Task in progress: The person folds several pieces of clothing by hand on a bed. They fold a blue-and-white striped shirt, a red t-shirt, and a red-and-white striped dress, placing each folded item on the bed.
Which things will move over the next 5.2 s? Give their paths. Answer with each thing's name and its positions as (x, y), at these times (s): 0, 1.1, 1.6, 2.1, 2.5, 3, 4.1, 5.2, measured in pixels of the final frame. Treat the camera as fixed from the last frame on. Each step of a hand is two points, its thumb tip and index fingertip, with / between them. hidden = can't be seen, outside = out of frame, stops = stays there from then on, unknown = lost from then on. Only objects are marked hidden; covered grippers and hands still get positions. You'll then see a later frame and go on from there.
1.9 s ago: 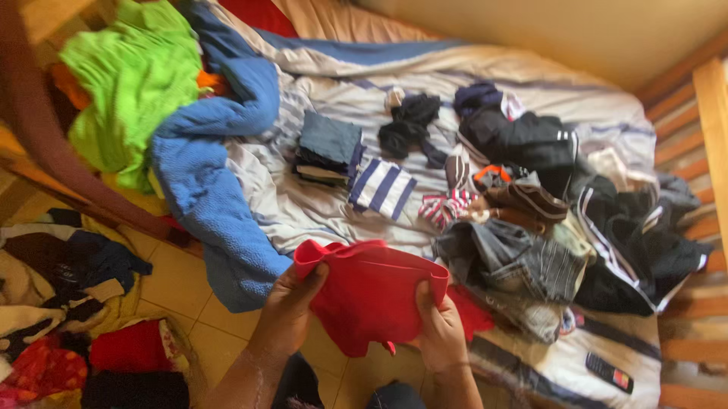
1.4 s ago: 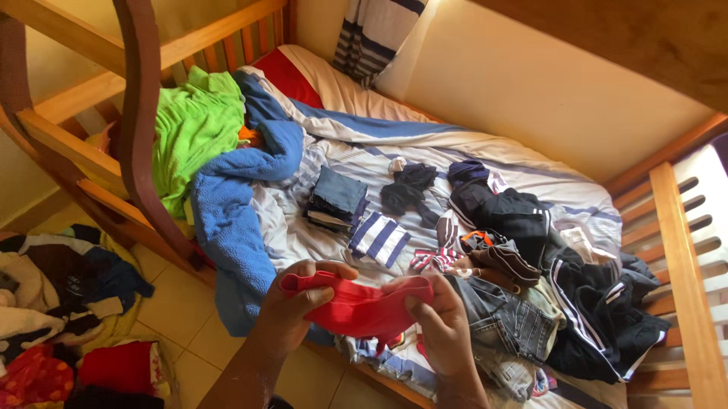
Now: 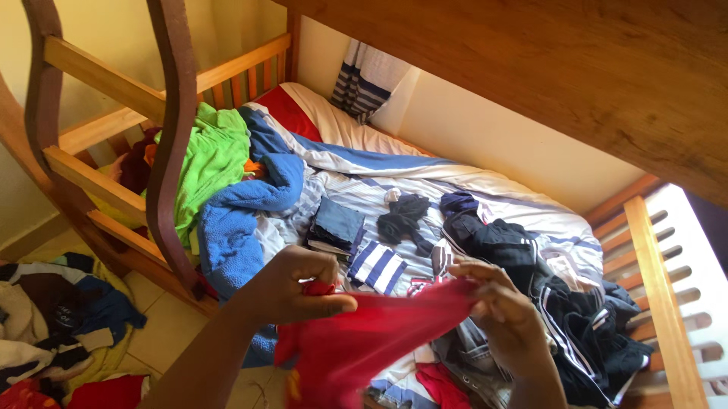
red t-shirt with yellow print: (362, 339) (390, 304) (341, 310) (345, 271) (326, 348) (335, 370) (347, 354) (371, 319)
left hand: (350, 305)/(313, 287) (286, 279)/(283, 257) (287, 235)/(286, 231) (271, 240)/(285, 231) (242, 353)/(245, 353) (265, 390)/(272, 386) (343, 328)/(344, 314) (369, 272)/(369, 265)
right hand: (472, 305)/(461, 304) (532, 332)/(537, 318) (427, 309)/(440, 306) (424, 335)/(424, 332) outside outside (381, 334)/(384, 323) (420, 311)/(423, 308)

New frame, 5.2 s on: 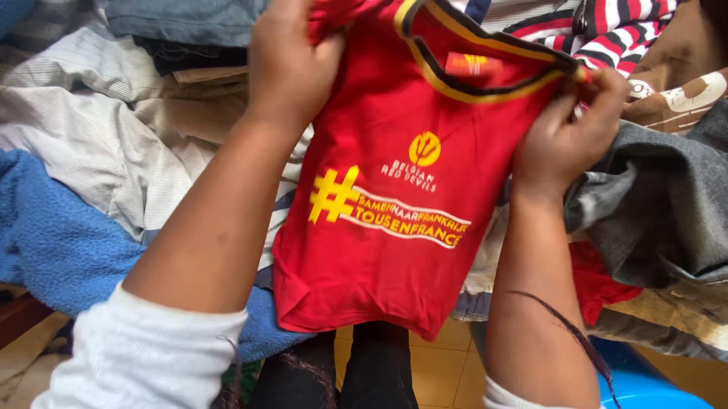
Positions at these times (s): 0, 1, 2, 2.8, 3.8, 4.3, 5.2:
red t-shirt with yellow print: (398, 182) (371, 197) (332, 199) (351, 178) (397, 186) (384, 193) (362, 177)
left hand: (344, 21)/outside (307, 257)/(257, 241) (269, 263)/(258, 251) (307, 211)/(290, 193) (365, 274)/(353, 261) (338, 255)/(323, 254) (322, 246)/(290, 229)
right hand: (572, 90)/(590, 74) (338, 278)/(343, 244) (324, 126)/(315, 117) (360, 46)/(355, 17) (467, 89)/(469, 68) (377, 109)/(364, 79) (407, 77)/(411, 37)

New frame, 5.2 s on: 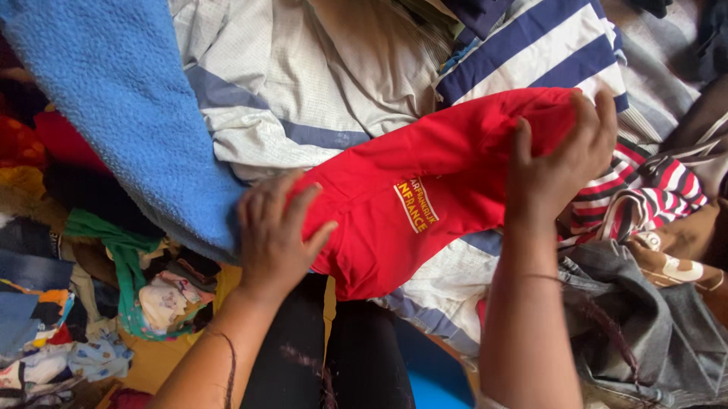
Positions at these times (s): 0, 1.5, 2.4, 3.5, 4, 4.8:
red t-shirt with yellow print: (421, 193) (450, 185) (481, 190) (465, 189) (453, 183) (470, 200)
left hand: (332, 226)/(316, 189) (571, 128)/(598, 139) (575, 159)/(594, 172) (579, 140)/(584, 158) (558, 119)/(553, 95) (395, 192)/(388, 161)
right hand: (527, 133)/(574, 109) (511, 204)/(531, 193) (495, 210)/(514, 227) (506, 196)/(507, 192) (517, 202)/(521, 202) (567, 104)/(614, 106)

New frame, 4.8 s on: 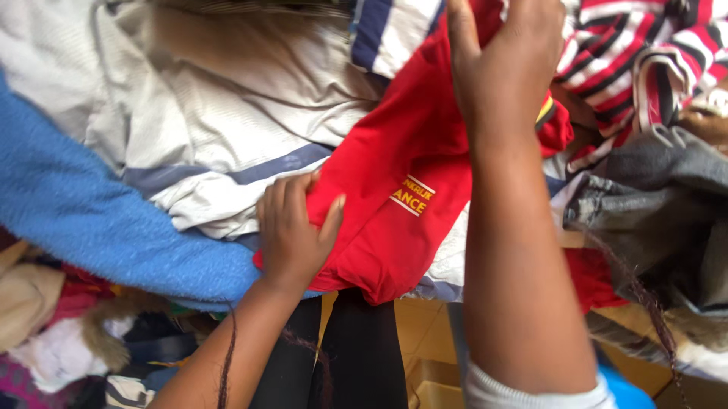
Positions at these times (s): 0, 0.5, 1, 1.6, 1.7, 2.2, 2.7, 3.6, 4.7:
red t-shirt with yellow print: (409, 170) (416, 167) (425, 164) (433, 167) (435, 169) (413, 192) (423, 197) (396, 173) (396, 165)
left hand: (340, 199)/(314, 176) (324, 220)/(315, 212) (381, 260)/(391, 227) (440, 280)/(441, 269) (444, 279)/(442, 266) (533, 178)/(531, 164) (484, 260)/(473, 240) (368, 282)/(365, 268) (341, 265)/(331, 259)
right hand: (451, 10)/outside outside outside (553, 136)/(567, 136) (562, 138)/(568, 142) (565, 155)/(564, 162) (648, 124)/(622, 115) (614, 33)/(601, 26) (508, 50)/(522, 51)

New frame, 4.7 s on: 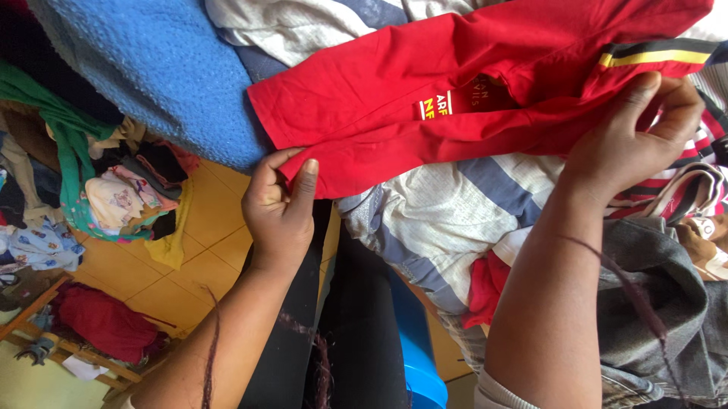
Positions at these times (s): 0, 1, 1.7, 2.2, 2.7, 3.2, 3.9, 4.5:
red t-shirt with yellow print: (461, 102) (456, 90) (463, 87) (462, 104) (468, 108) (496, 107) (554, 109) (523, 114)
left hand: (314, 166)/(304, 151) (313, 176)/(276, 147) (273, 162)/(251, 115) (212, 93)/(227, 63) (206, 157)/(262, 131) (273, 122)/(297, 104) (443, 87)/(463, 44) (450, 84)/(460, 49)
right hand: (646, 78)/(651, 90) (478, 104)/(561, 61) (317, 205)/(326, 194) (313, 227)/(322, 221) (280, 194)/(289, 155) (319, 198)/(325, 179) (459, 188)/(455, 173) (465, 173)/(473, 172)

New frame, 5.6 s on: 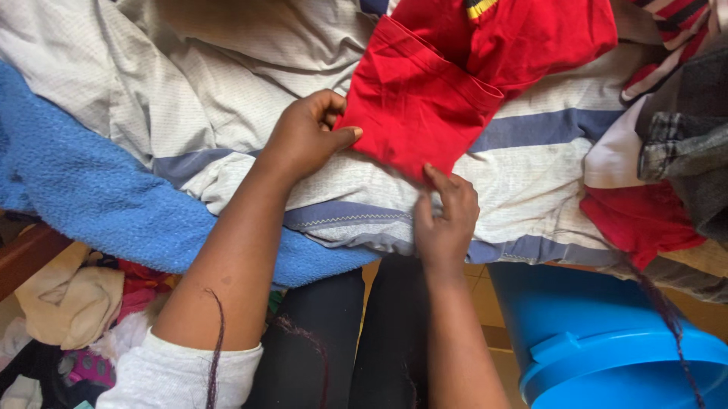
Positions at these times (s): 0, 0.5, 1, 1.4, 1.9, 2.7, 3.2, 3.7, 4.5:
red t-shirt with yellow print: (455, 74) (458, 103) (432, 166) (456, 123) (462, 104) (461, 99) (438, 108) (421, 104) (432, 111)
left hand: (360, 134)/(354, 117) (351, 191)/(366, 181) (352, 254)/(366, 221) (415, 87)/(409, 76) (432, 62)/(402, 80) (412, 60)/(398, 67) (400, 95)/(380, 79) (415, 133)/(397, 144) (447, 147)/(427, 136)
right hand: (425, 193)/(435, 165) (440, 231)/(442, 211) (459, 277)/(466, 262) (518, 111)/(519, 103) (515, 107)/(514, 106) (445, 110)/(454, 81) (484, 96)/(496, 75) (452, 66)/(479, 63) (461, 105)/(466, 88)

